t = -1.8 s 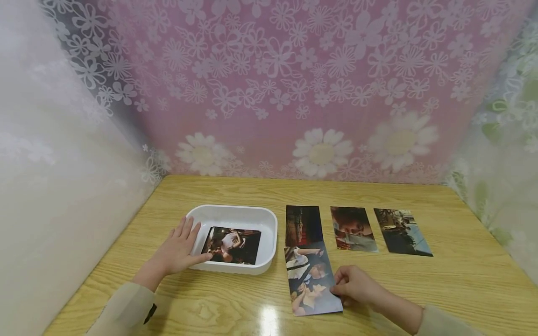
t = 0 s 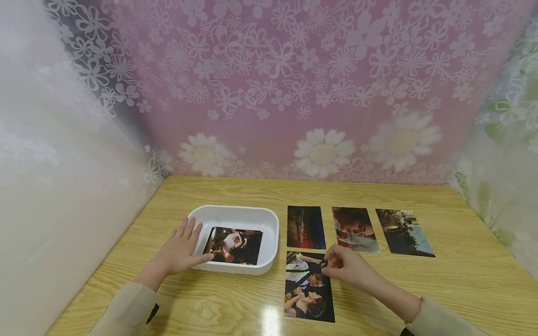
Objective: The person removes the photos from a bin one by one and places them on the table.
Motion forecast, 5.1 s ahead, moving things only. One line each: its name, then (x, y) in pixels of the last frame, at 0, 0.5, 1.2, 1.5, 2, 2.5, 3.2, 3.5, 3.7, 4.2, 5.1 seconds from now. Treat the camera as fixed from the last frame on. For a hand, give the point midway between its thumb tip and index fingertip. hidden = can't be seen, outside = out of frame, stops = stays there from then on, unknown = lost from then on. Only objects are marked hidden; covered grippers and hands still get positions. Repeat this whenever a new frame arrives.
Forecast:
photo of a dancing couple: (233, 245) (233, 245) (233, 245) (233, 245) (232, 246) (232, 246) (232, 245) (232, 245) (231, 245) (230, 244) (247, 211)
right hand: (328, 266) (295, 248) (251, 238) (245, 241) (248, 247) (251, 248) (252, 248) (251, 246) (250, 240) (250, 230) (277, 213)

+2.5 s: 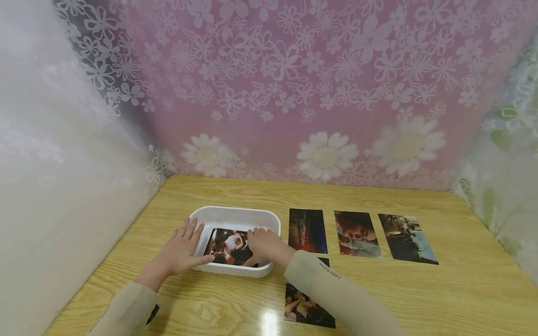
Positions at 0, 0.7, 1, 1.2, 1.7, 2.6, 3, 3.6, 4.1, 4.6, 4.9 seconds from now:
photo of a dancing couple: (234, 247) (233, 246) (233, 247) (232, 247) (232, 246) (249, 213) (294, 225) (360, 262) (373, 280) (371, 294) (373, 295)
right hand: (252, 250) (253, 250) (252, 248) (252, 242) (252, 232) (279, 216) (321, 232) (386, 277) (401, 299) (400, 312) (401, 312)

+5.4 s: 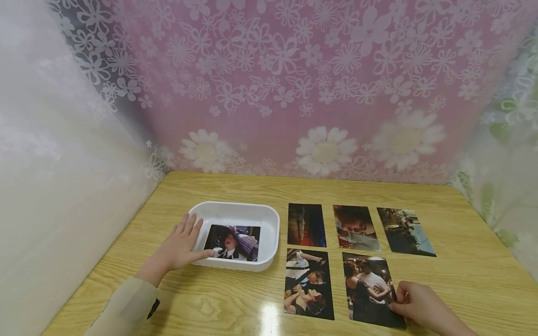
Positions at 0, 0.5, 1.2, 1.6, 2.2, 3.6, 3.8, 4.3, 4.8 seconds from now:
right hand: (398, 306) (396, 304) (388, 285) (351, 253) (291, 233) (251, 246) (252, 246) (253, 248) (253, 250)

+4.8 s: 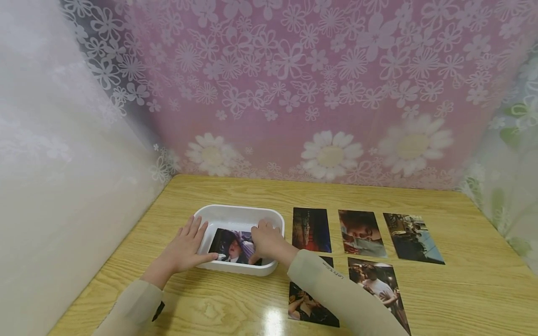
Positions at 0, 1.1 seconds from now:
photo of a woman in a purple hat: (236, 247) (244, 220)
right hand: (258, 253) (268, 209)

